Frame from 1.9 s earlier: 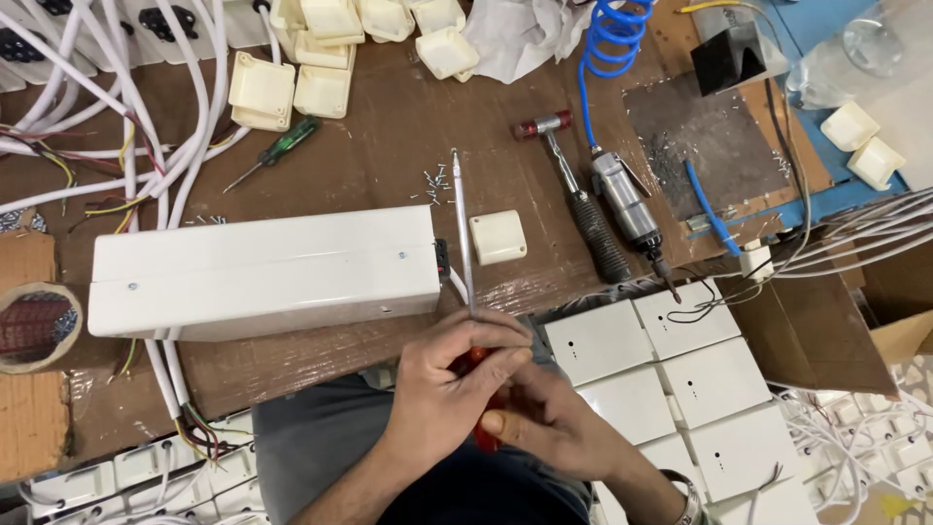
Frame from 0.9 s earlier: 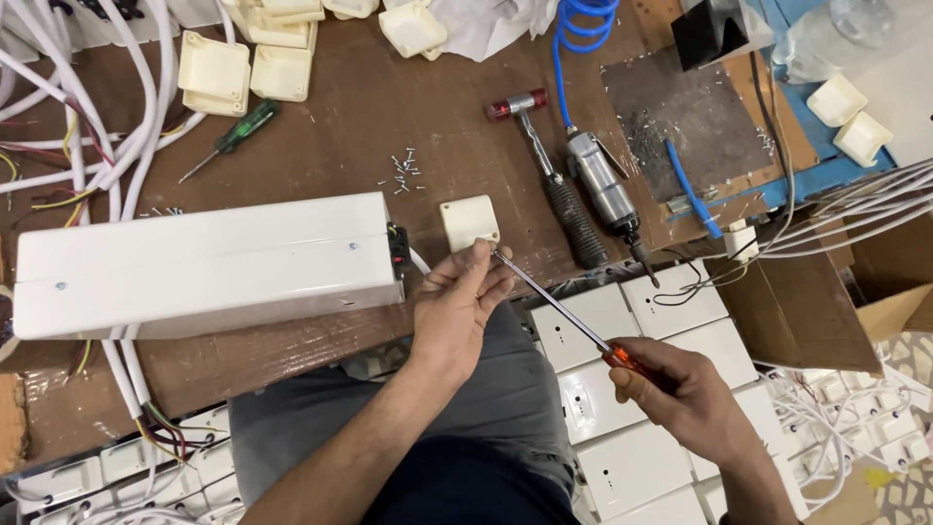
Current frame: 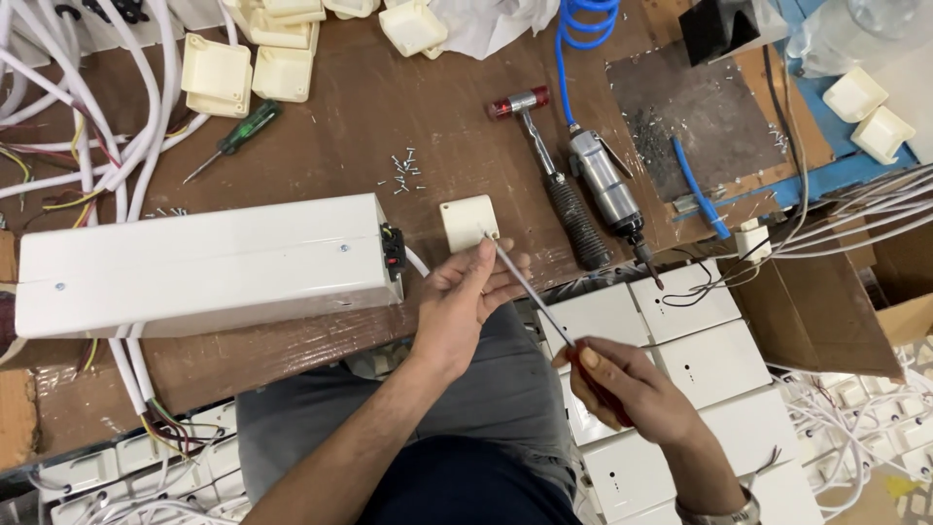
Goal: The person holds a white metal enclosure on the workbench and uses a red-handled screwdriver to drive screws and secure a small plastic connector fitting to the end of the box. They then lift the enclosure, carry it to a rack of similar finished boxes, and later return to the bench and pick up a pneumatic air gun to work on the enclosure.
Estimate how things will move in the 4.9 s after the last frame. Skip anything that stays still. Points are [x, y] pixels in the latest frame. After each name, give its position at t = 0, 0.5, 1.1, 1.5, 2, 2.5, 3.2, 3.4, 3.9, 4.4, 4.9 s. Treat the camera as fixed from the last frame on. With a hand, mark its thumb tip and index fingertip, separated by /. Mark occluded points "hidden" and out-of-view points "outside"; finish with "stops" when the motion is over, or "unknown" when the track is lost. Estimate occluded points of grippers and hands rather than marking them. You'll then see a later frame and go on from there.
red-handled screwdriver: [560, 331] [594, 267] [605, 249] [613, 245] [531, 216] [562, 228] [577, 233] [578, 227] [555, 216] [533, 215] [526, 214]
cream plastic connector cover: [469, 222] [483, 218] [532, 298] [543, 317] [463, 277] [423, 241] [425, 235] [426, 235] [420, 237] [403, 248] [397, 251]
small silver screw: [487, 236] [557, 136] [585, 104] [631, 94] [538, 57] [469, 119] [436, 218] [437, 219] [427, 219] [411, 226] hidden
left hand: [485, 249]/[511, 247] [470, 239]/[475, 207] [531, 344]/[525, 263] [537, 364]/[522, 266] [445, 326]/[461, 189] [409, 293]/[413, 144] [412, 279]/[414, 133] [410, 277]/[413, 137] [417, 273]/[410, 138] [392, 288]/[401, 150] [390, 288]/[404, 152]
right hand: [588, 348]/[558, 365] [594, 305]/[577, 309] [592, 301]/[585, 304] [573, 313]/[579, 297] [494, 286]/[496, 278] [582, 288]/[586, 246] [628, 265]/[609, 218] [627, 257]/[606, 210] [602, 236]/[583, 196] [574, 229]/[553, 198] [568, 227]/[547, 196]

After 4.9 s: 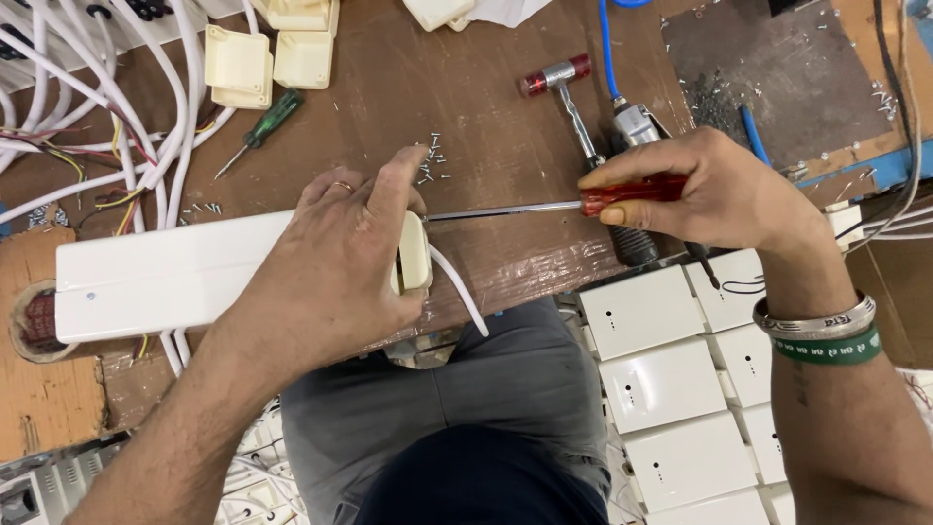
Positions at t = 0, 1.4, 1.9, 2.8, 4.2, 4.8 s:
red-handled screwdriver: [563, 206] [552, 261] [558, 251] stops
white metal enclosure: [233, 273] [171, 267] [173, 266] [172, 277] [171, 272] [164, 275]
cream plastic connector cover: [414, 251] [299, 306] [296, 297] [295, 303] [289, 302] [285, 306]
left hand: [407, 289]/[420, 140] [392, 321]/[376, 229] [399, 317]/[377, 229] [402, 322]/[375, 206] [373, 332]/[326, 206] [373, 334]/[328, 209]
right hand: [611, 223]/[588, 185] [586, 283]/[591, 255] [591, 277]/[595, 247] [595, 258]/[591, 261] [596, 254]/[598, 269] [605, 247]/[609, 270]

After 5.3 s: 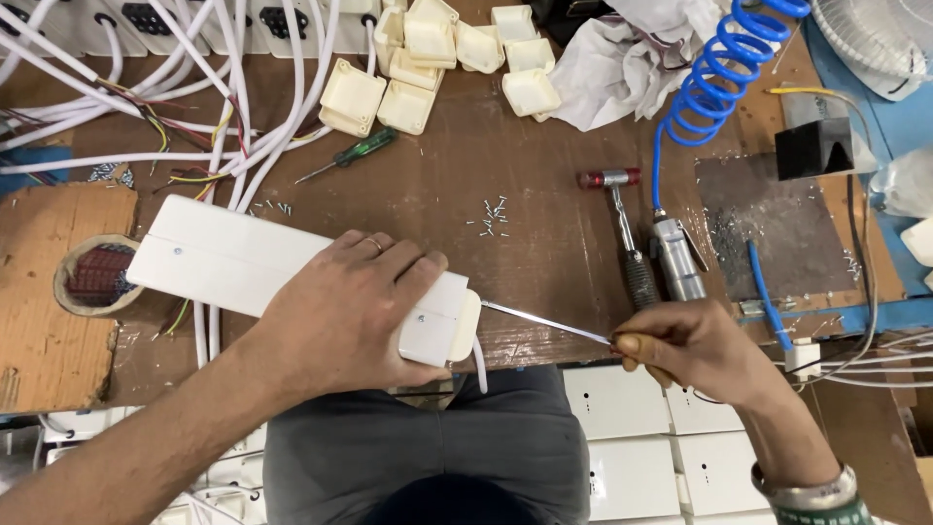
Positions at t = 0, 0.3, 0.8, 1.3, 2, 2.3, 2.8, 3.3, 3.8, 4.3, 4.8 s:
red-handled screwdriver: [592, 335] [587, 332] [587, 336] [619, 291] [489, 201] [486, 204] [579, 285] [573, 353] [598, 340] [616, 434] [610, 427]
white metal enclosure: [297, 279] [296, 276] [294, 276] [289, 269] [296, 247] [295, 251] [291, 258] stops
cream plastic connector cover: [465, 325] [463, 322] [461, 323] [460, 318] [461, 291] [460, 290] [464, 305] stops
small silver screw: hidden hidden hidden hidden hidden hidden hidden [501, 372] [508, 363] stops
left hand: [434, 378]/[432, 258] [434, 374]/[432, 256] [435, 374]/[428, 256] [434, 375]/[426, 244] [424, 341]/[424, 220] [418, 346]/[424, 222] [475, 354]/[472, 315] [494, 399]/[503, 382] [512, 386]/[525, 382] [497, 354]/[508, 355] [495, 359]/[507, 360]
right hand: [627, 344]/[622, 337] [623, 363]/[622, 343] [624, 360]/[618, 351] [651, 340]/[648, 325] [502, 235]/[514, 230] [504, 235]/[515, 225] [534, 318]/[529, 309] [524, 376]/[507, 365] [600, 403]/[613, 354] [648, 478]/[636, 440] [642, 470]/[628, 432]

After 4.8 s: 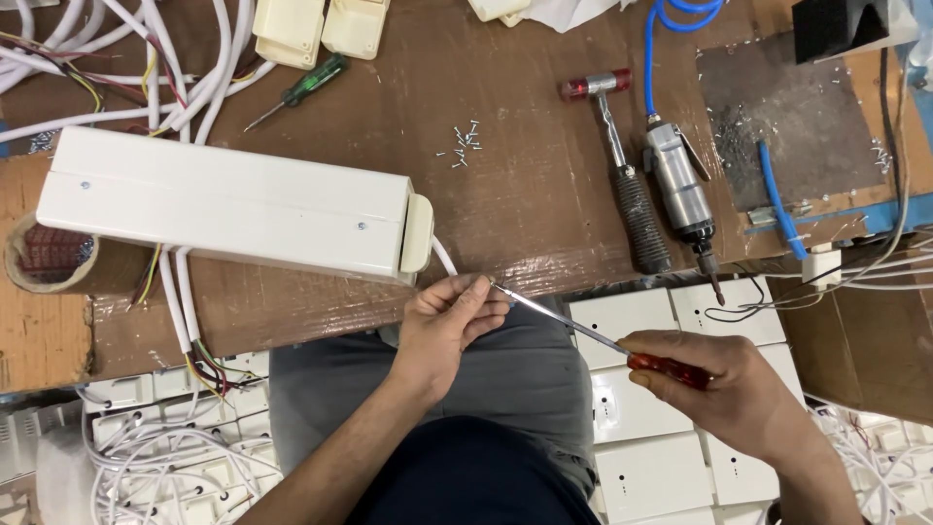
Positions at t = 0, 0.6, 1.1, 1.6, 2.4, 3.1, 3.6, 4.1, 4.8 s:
red-handled screwdriver: [606, 343] [585, 343] [565, 338] [579, 299] [577, 281] [579, 275] [574, 266] [573, 261] [564, 257]
white metal enclosure: [226, 203] [226, 203] [226, 203] [243, 194] [284, 177] stops
cream plastic connector cover: [418, 233] [418, 233] [418, 233] [428, 225] [437, 178] stops
small silver screw: [491, 281] [471, 281] [446, 277] [474, 236] [459, 227] [458, 223] [451, 226] stops
left hand: [478, 285]/[492, 285] [456, 280]/[475, 279] [467, 299]/[479, 284] [423, 256]/[453, 167] [419, 212]/[422, 139] [424, 196]/[418, 143] [423, 200]/[428, 150] [422, 202]/[431, 156] [428, 203]/[439, 147]
right hand: [640, 382]/[626, 345] [625, 391]/[617, 350] [611, 359]/[589, 346] [629, 331]/[608, 313] [617, 309]/[603, 287] [620, 303]/[604, 282] [613, 292]/[597, 267] [610, 285]/[595, 260] [603, 281]/[587, 252]

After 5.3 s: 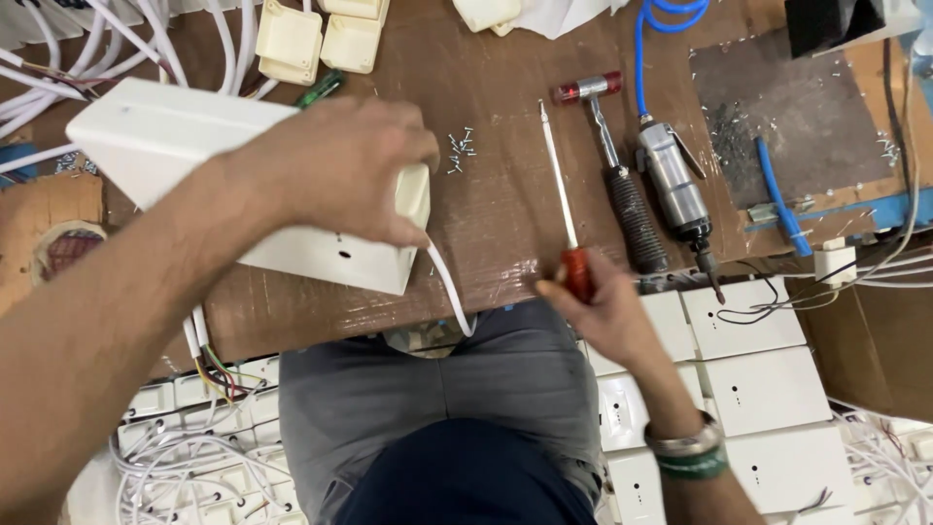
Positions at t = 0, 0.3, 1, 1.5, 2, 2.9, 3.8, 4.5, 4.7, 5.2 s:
red-handled screwdriver: [566, 214] [419, 212] [471, 163] [640, 224] [619, 216] [547, 264] [547, 355] [540, 363] [533, 355] [532, 354]
white metal enclosure: [251, 184] [222, 216] [191, 200] [291, 180] [302, 181] [281, 189] stops
cream plastic connector cover: [413, 198] [397, 265] [378, 233] [417, 228] [427, 232] [420, 237] stops
small silver screw: hidden hidden hidden hidden hidden [461, 314] [455, 277] [451, 281] stops
left hand: [416, 249]/[415, 164] [405, 311]/[401, 221] [404, 286]/[347, 180] [434, 227]/[434, 179] [450, 202]/[428, 160] [448, 310]/[461, 316] [438, 270]/[452, 276] [436, 276]/[452, 279] stops
right hand: [544, 287]/[563, 283] [442, 272]/[453, 249] [448, 239]/[465, 230] [582, 275]/[606, 274] [561, 272]/[585, 271] [475, 321]/[502, 322] [561, 401]/[567, 367] [571, 387]/[548, 381] [549, 397]/[549, 371] [550, 397]/[558, 365]

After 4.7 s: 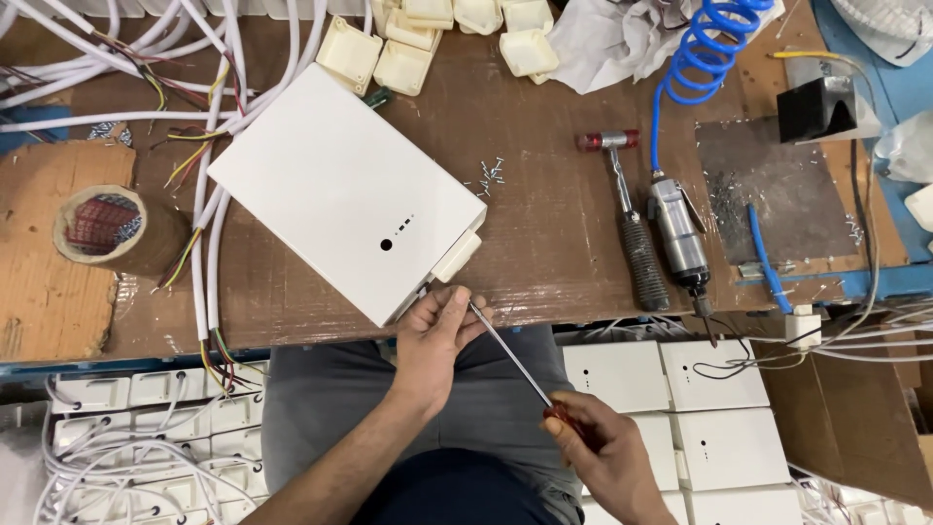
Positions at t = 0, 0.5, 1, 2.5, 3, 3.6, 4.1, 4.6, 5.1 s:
red-handled screwdriver: [535, 385] [537, 382] [533, 389] [547, 358] [546, 349] [538, 336] [537, 334] [533, 345] [531, 352]
small silver screw: [469, 302] [468, 302] [471, 303] [471, 273] [464, 275] [457, 272] stops
left hand: [458, 294]/[471, 298] [457, 296]/[470, 300] [458, 297]/[473, 296] [441, 274]/[464, 261] [437, 276]/[465, 263] [436, 276]/[463, 264] [435, 278]/[463, 265] [483, 305]/[499, 309] [476, 300]/[494, 308]
right hand: [549, 426]/[548, 402] [550, 425]/[560, 395] [551, 432]/[546, 416] [576, 392]/[569, 377] [577, 385]/[569, 369] [562, 368]/[559, 345] [562, 364]/[558, 341] [555, 385]/[560, 371] [560, 394]/[570, 367]

